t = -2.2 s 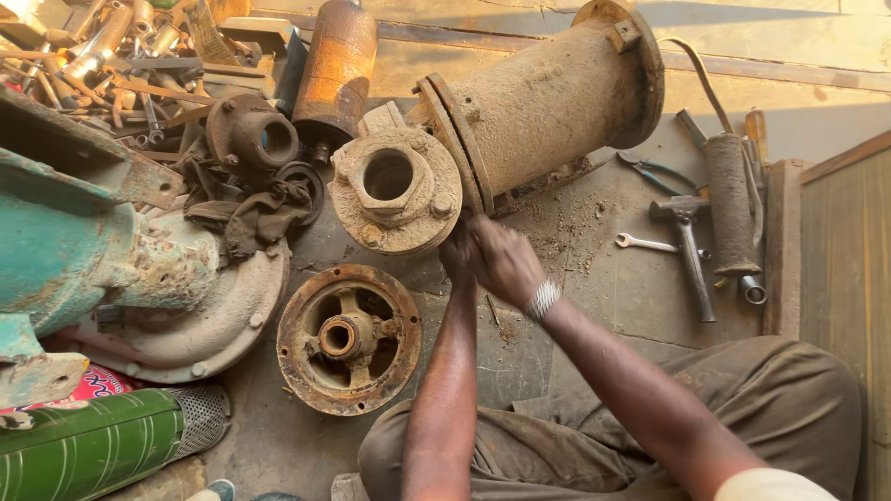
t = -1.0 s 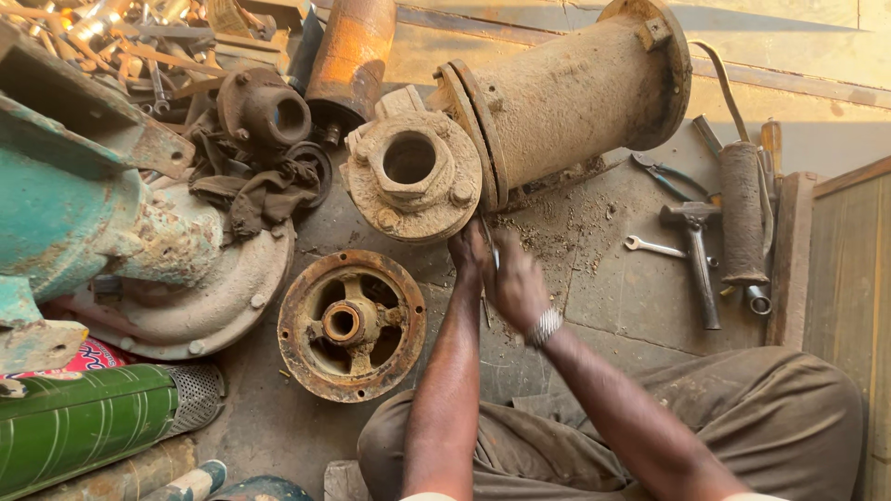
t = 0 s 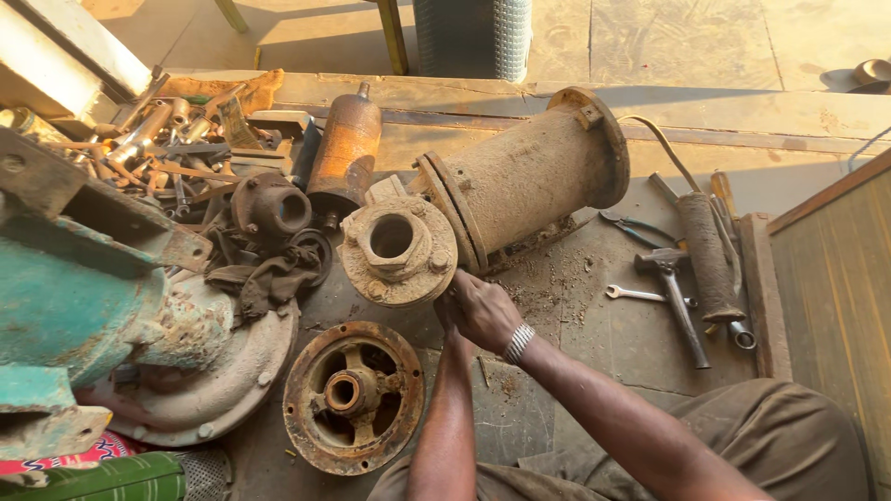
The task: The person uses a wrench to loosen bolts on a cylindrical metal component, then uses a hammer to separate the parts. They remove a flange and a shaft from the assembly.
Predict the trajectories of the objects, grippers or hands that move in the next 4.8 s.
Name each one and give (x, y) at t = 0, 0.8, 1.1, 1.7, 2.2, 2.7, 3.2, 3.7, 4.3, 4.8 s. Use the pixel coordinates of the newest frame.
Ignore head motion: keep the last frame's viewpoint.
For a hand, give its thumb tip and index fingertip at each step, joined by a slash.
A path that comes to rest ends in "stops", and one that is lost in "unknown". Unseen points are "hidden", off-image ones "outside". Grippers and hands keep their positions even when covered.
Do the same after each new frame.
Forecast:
large silver combination wrench: hidden (451, 288) (458, 287) (471, 286) (483, 285) (480, 305) hidden hidden hidden hidden
left hand: (457, 269)/(457, 264) (458, 274)/(442, 261) (455, 270)/(464, 269) (449, 264)/(465, 257) (475, 268)/(487, 264) (476, 280)/(474, 274) (470, 276)/(470, 266) (469, 259)/(474, 252) (487, 260)/(481, 268) (479, 272)/(480, 270)
right hand: (450, 292)/(459, 292) (467, 344)/(462, 326) (473, 299)/(477, 288) (458, 300)/(463, 296) (488, 319)/(490, 305) (482, 342)/(492, 302) (456, 271)/(471, 271) (452, 263)/(469, 266) (468, 278)/(482, 278) (499, 341)/(497, 305)

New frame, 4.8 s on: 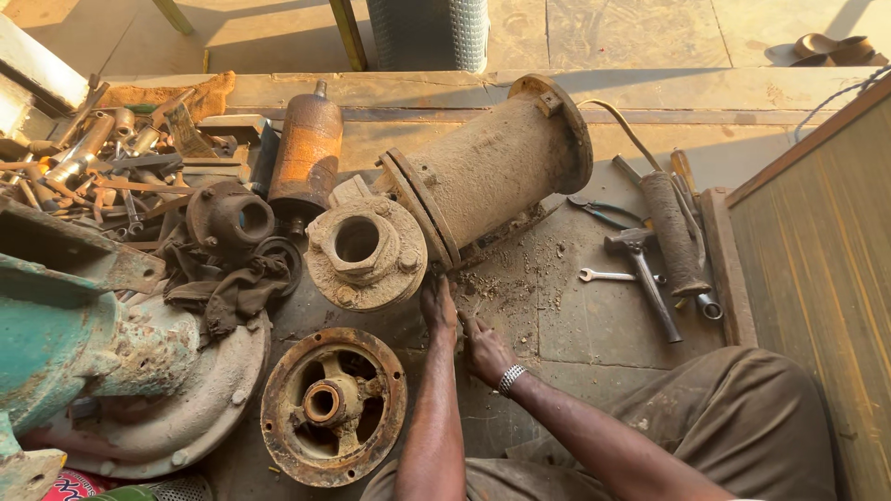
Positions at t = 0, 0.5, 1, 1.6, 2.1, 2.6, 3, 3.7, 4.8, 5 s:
large silver combination wrench: hidden hidden hidden (450, 319) (459, 325) (469, 332) (576, 283) (523, 331) (523, 340) (523, 339)
left hand: (439, 267)/(441, 265) (445, 273)/(443, 266) (445, 274)/(433, 265) (434, 284)/(428, 277) (435, 284)/(427, 281) (437, 292)/(436, 288) (461, 251)/(454, 246) (445, 279)/(434, 274) (450, 285)/(439, 280) (450, 285)/(439, 281)
right hand: (468, 340)/(463, 301) (468, 342)/(466, 309) (456, 350)/(466, 333) (460, 355)/(466, 333) (434, 262)/(439, 263) (510, 356)/(503, 337) (589, 324)/(569, 308) (548, 347)/(529, 337) (548, 357)/(531, 346) (547, 358)/(530, 346)

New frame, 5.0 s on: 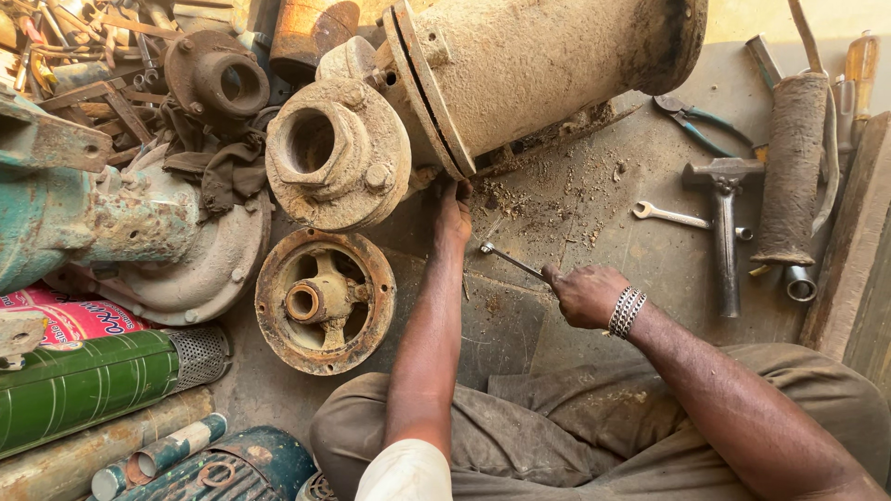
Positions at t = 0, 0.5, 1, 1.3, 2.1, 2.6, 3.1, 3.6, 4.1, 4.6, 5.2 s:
large silver combination wrench: (521, 266) (516, 265) (508, 266) (505, 264) (699, 176) (574, 224) stops
brown rough metal cylinder: (791, 168) (791, 168) (791, 168) (791, 168) (791, 168) (791, 168) (791, 168) (791, 168) (575, 251) (549, 252) (549, 252)
left hand: (457, 170)/(446, 163) (450, 172)/(444, 166) (441, 173)/(438, 167) (440, 167)/(437, 171) (420, 159)/(425, 160) (413, 153)/(414, 157) (400, 172)/(399, 177) (407, 190)/(417, 196) (443, 208)/(442, 208) (439, 205)/(439, 208) (429, 203)/(435, 201)
right hand: (562, 289)/(546, 267) (559, 287)/(545, 271) (549, 290)/(531, 268) (546, 291)/(527, 268) (746, 213)/(749, 199) (724, 196)/(763, 175) (720, 165)/(750, 136) (648, 213)/(645, 199) (627, 243)/(640, 228) (635, 243)/(648, 232) (620, 241)/(635, 228)

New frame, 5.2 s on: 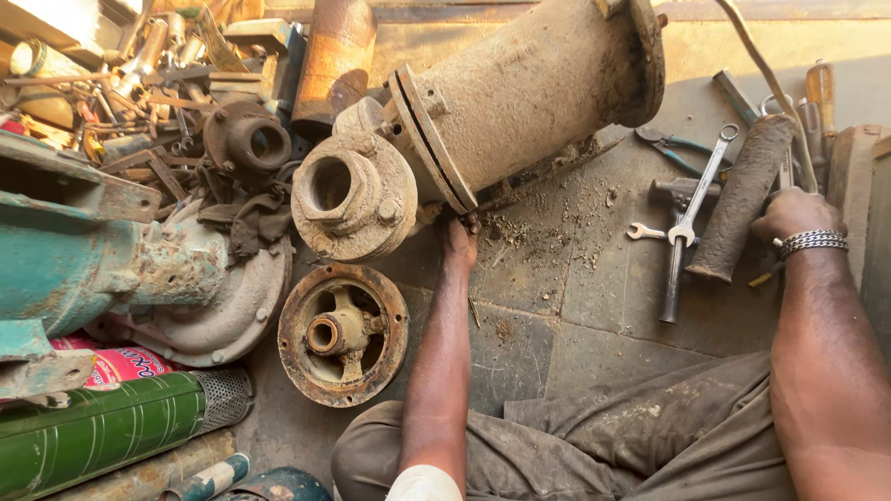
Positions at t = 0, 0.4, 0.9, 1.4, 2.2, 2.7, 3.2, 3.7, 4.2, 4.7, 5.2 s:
yellow metal chisel: hidden hidden hidden hidden hidden hidden (747, 267) (857, 236) (875, 219) outside (871, 201)
brown rough metal cylinder: (742, 196) (742, 196) (742, 196) (742, 196) (742, 196) (772, 229) (747, 195) stops
left hand: (453, 195)/(460, 192) (445, 194)/(449, 189) (441, 196)/(446, 200) (440, 199)/(439, 205) (437, 206)/(444, 207) (440, 274)/(448, 268) (382, 318)/(382, 312) (370, 274)/(371, 278) (397, 277)/(376, 270) (392, 268)/(367, 255) (352, 241)/(331, 230)
right hand: (749, 227)/(767, 206) (737, 224)/(756, 204) (720, 223)/(737, 205) (719, 224)/(733, 207) (723, 230)/(736, 212) (759, 233)/(786, 211) (738, 294)/(770, 294) (850, 268)/(869, 279) (875, 210)/(845, 228) outside/(877, 212) (852, 203)/(855, 187)

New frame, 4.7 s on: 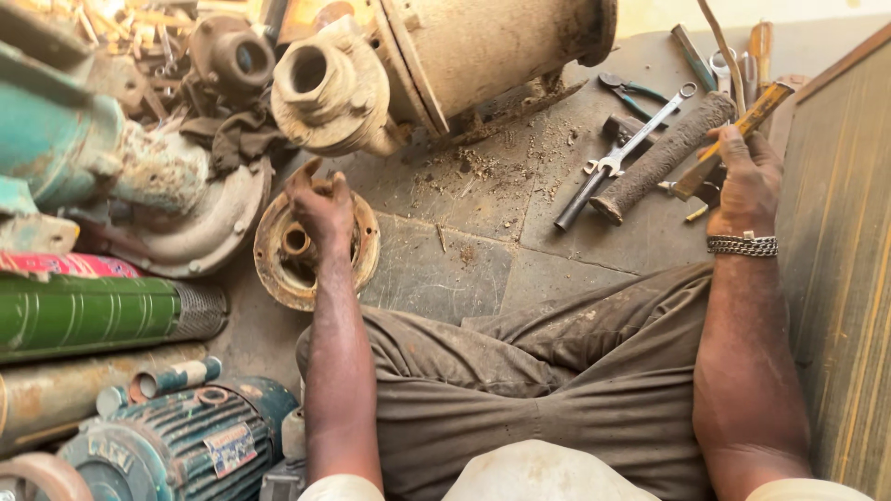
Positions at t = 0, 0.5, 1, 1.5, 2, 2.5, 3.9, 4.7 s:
yellow metal chisel: (734, 138) (715, 125) (609, 118) outside outside outside outside outside
left hand: (341, 178)/(319, 165) (302, 142)/(284, 131) (331, 34)/(303, 16) (297, 11)/outside (285, 4)/outside outside outside outside
right hand: (729, 130)/(719, 133) (701, 126)/(706, 115) (596, 122)/(602, 116) outside outside outside outside outside

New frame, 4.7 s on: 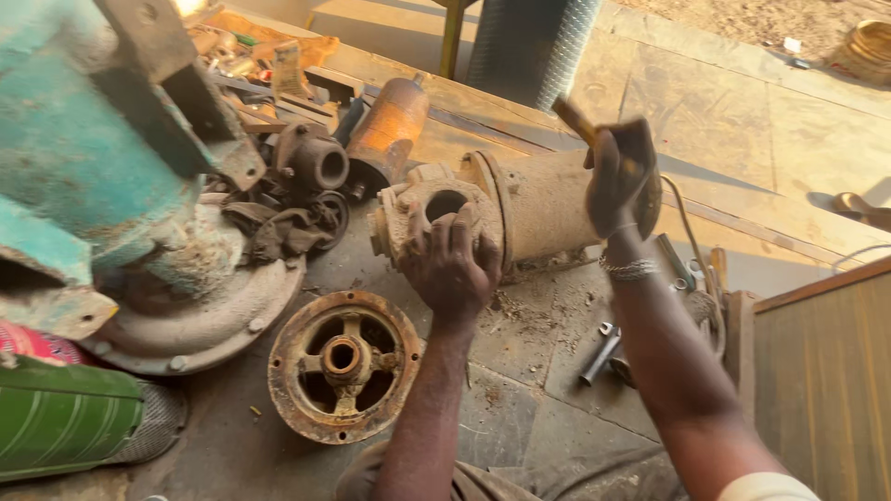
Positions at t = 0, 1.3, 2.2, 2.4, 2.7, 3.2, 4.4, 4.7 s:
yellow metal chisel: (590, 135) (575, 149) (595, 106) (576, 132) (581, 123) (572, 133) (562, 137) (557, 128)
left hand: (486, 233)/(463, 210) (494, 217)/(472, 196) (490, 211)/(474, 189) (492, 208)/(473, 187) (495, 207)/(473, 184) (494, 202)/(473, 179) (488, 185)/(463, 168) (483, 184)/(462, 165)
right hand: (599, 135)/(594, 139) (576, 128)/(573, 136) (605, 106)/(598, 115) (583, 108)/(580, 121) (577, 115)/(575, 127) (580, 121)/(580, 137) (573, 97)/(579, 125) (554, 124)/(557, 126)

